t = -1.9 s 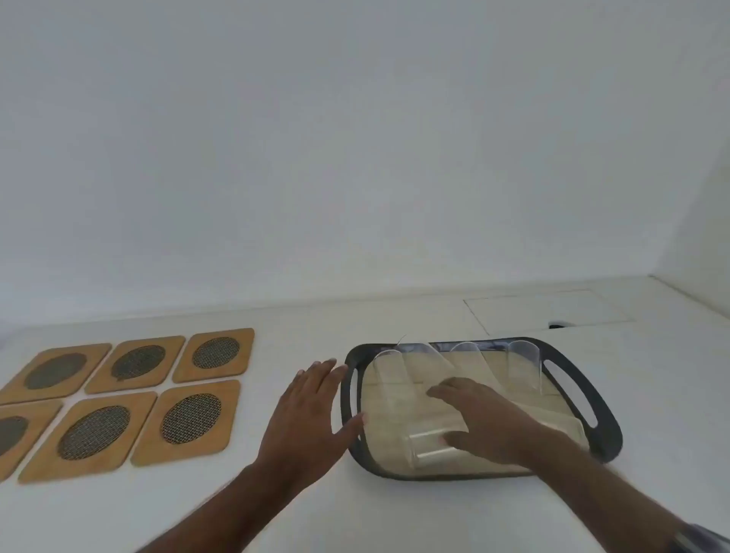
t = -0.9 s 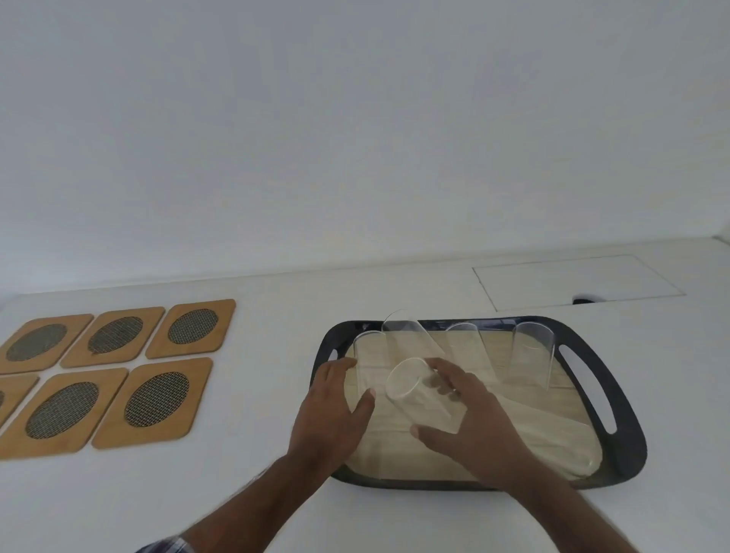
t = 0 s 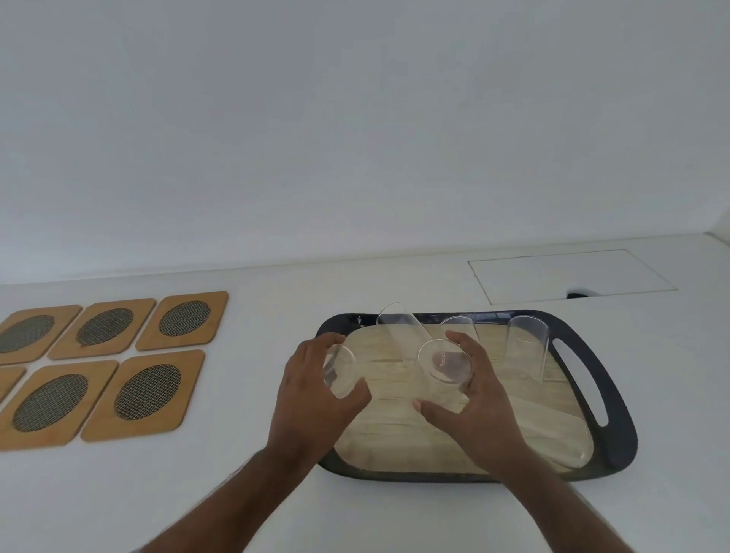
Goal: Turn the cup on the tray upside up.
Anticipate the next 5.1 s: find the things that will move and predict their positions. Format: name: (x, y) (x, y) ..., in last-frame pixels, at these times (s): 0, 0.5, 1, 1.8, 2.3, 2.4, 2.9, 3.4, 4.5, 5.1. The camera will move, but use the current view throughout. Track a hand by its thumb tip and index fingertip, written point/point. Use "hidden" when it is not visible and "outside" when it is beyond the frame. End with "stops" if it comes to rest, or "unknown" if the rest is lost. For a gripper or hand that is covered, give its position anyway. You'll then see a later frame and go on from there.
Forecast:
clear drinking glass: (441, 374) (431, 392) (415, 409) stops
clear drinking glass: (340, 369) (349, 399) (350, 402) (349, 405) stops
clear drinking glass: (405, 331) (405, 331) (405, 331) (405, 331) (402, 333) (397, 332) (368, 329) (358, 334) stops
clear drinking glass: (462, 336) (462, 336) (462, 336) (462, 336) (462, 336) (462, 336) (462, 336) (462, 336) (408, 331) (410, 326)
left hand: (364, 386)/(347, 341) (372, 414)/(360, 360) (373, 416)/(364, 361) (373, 422)/(348, 346) (372, 427)/(337, 361) (371, 427)/(338, 365) (370, 437)/(343, 385) (369, 437)/(340, 382) (367, 442)/(340, 389) (365, 410)/(332, 356)
right hand: (413, 405)/(445, 336) (404, 425)/(432, 354) (392, 443)/(415, 370) (410, 343)/(429, 318) (407, 362)/(422, 331) (404, 355)/(416, 320) (363, 345)/(368, 305) (340, 351)/(351, 306) (404, 332)/(411, 318) (407, 317)/(411, 327)

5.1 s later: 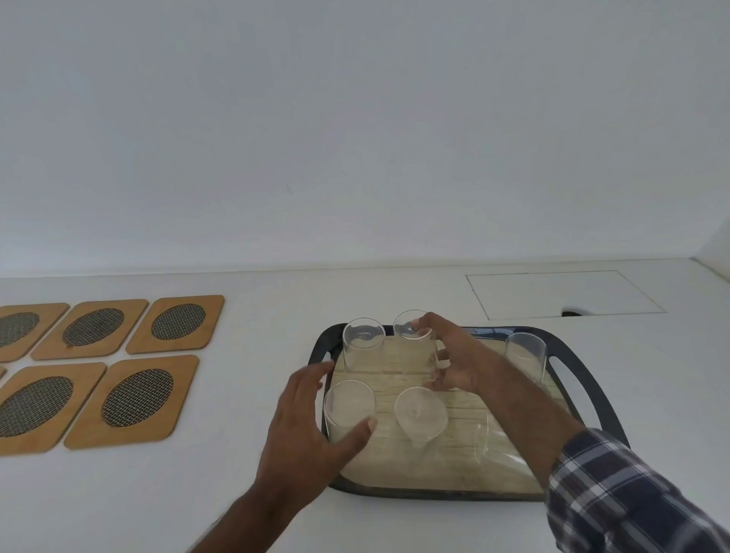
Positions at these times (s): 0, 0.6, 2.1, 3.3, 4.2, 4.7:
clear drinking glass: (415, 340) (429, 346) (419, 346) stops
clear drinking glass: (510, 448) (510, 448) (527, 452) (500, 432) stops
clear drinking glass: (525, 358) (525, 358) (525, 358) (526, 370) (485, 339) (480, 338)
left hand: (370, 425)/(337, 368) (428, 361)/(427, 312) (455, 440)/(451, 384) (450, 440)/(450, 388) (431, 439)/(410, 366) (403, 435)/(381, 362)
right hand: (411, 330)/(413, 340) (414, 332)/(407, 337) (540, 481)/(532, 424) (521, 338)/(549, 346) (464, 352)/(486, 308) (462, 357)/(499, 307)

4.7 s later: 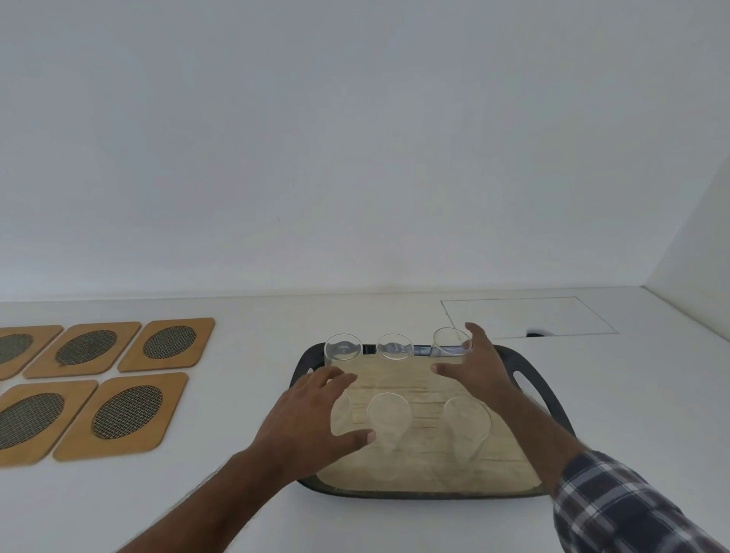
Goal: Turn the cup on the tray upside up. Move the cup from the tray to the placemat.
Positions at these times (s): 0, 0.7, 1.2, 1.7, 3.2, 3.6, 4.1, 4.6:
clear drinking glass: (388, 428) (388, 428) (388, 428) (388, 428) (388, 428) (385, 422) (342, 393) (164, 355)
clear drinking glass: (338, 417) (338, 417) (338, 417) (338, 417) (271, 397) (260, 405) (212, 400) outside
clear drinking glass: (448, 352) (461, 334) (462, 347) (452, 356) (446, 358) (446, 358) (446, 358) hidden
left hand: (374, 430)/(357, 369) (357, 424)/(350, 373) (356, 422)/(351, 374) (355, 423)/(350, 372) (314, 419)/(284, 381) (307, 423)/(275, 382) (272, 420)/(236, 379) (60, 405)/(17, 362)
right hand: (432, 369)/(464, 325) (460, 358)/(477, 342) (447, 358)/(459, 323) (436, 368)/(451, 325) (355, 446)/(408, 398) (349, 446)/(387, 415) (307, 421)/(343, 384) (113, 390)/(163, 344)

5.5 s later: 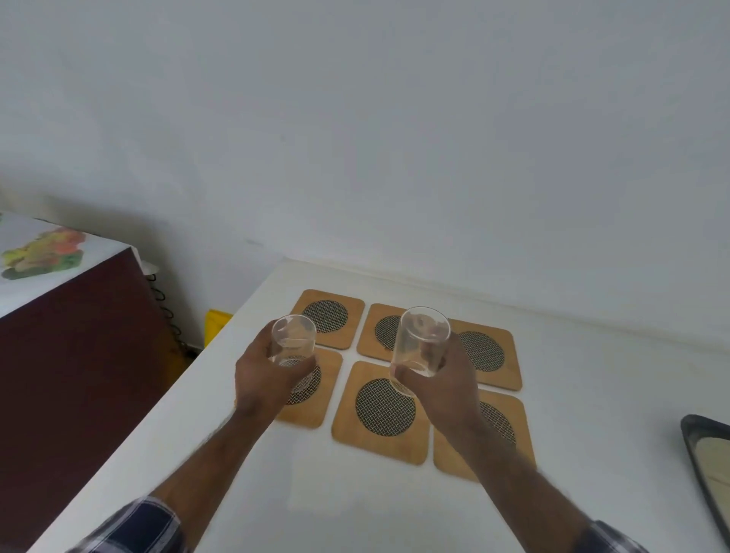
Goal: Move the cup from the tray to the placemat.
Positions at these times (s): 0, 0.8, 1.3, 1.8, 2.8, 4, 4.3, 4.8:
clear drinking glass: (419, 349) (354, 304) (335, 285) (336, 288) (323, 293) stops
left hand: (318, 361)/(298, 326) (312, 382)/(283, 358) (312, 383)/(284, 361) (312, 382)/(283, 357) (315, 380)/(279, 347) (640, 503)/(613, 468) outside outside
right hand: (392, 370)/(419, 334) (332, 321)/(361, 300) (316, 300)/(343, 277) (317, 304)/(344, 282) (328, 328)/(357, 296) outside outside outside

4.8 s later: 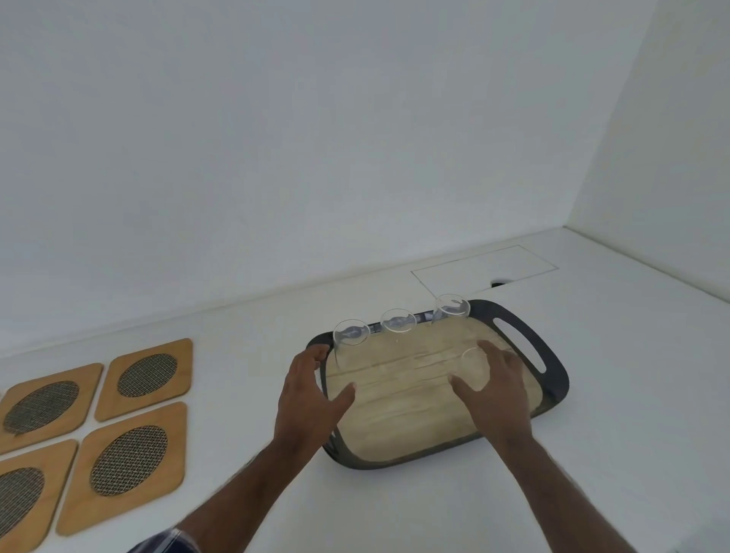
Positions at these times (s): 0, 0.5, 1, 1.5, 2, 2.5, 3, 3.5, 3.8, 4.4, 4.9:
clear drinking glass: (352, 345) (353, 342) (313, 341) (115, 417) outside outside outside outside outside outside outside
clear drinking glass: (476, 375) (479, 377) (444, 359) (301, 373) (173, 396) (111, 415) (55, 385) (16, 376) (22, 381) stops
left hand: (354, 389)/(328, 350) (377, 357)/(342, 325) (334, 361)/(311, 323) (152, 423)/(111, 389) outside outside outside outside outside (3, 512)/outside outside
right hand: (450, 378)/(475, 341) (449, 395)/(481, 374) (407, 381)/(438, 361) (265, 408)/(296, 374) (138, 434)/(178, 383) (83, 451)/(109, 407) (19, 422)/(58, 378) outside/(27, 360) outside/(29, 367) (23, 417)/(78, 377) (176, 420)/(206, 387)

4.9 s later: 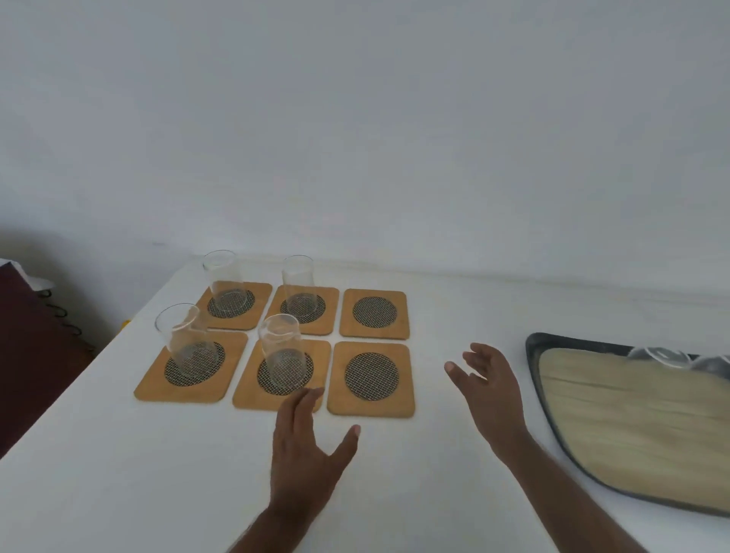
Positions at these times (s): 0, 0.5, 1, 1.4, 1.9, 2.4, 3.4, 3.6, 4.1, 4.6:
clear drinking glass: (650, 367) (650, 367) (650, 362) (644, 353) (639, 376) (552, 371) (427, 370) (396, 358) (372, 352) (376, 352)
clear drinking glass: (713, 374) (713, 374) (713, 374) (713, 374) (713, 374) (723, 369) (605, 325) (561, 308) (451, 303) (394, 293)
left hand: (354, 430)/(322, 391) (528, 418)/(498, 382) (576, 423)/(546, 382) (617, 426)/(569, 366) (655, 415)/(646, 364) (587, 410)/(555, 364) (461, 397)/(426, 362) (429, 380)/(391, 349) (401, 362)/(368, 336) (405, 370)/(374, 346)
right hand: (447, 366)/(466, 346) (627, 392)/(651, 379) (639, 365)/(671, 342) (634, 358)/(656, 325) (653, 389)/(649, 333) (716, 360)/outside (596, 333)/(627, 319) (549, 317)/(575, 301) (441, 309)/(464, 285) (383, 294)/(400, 279)

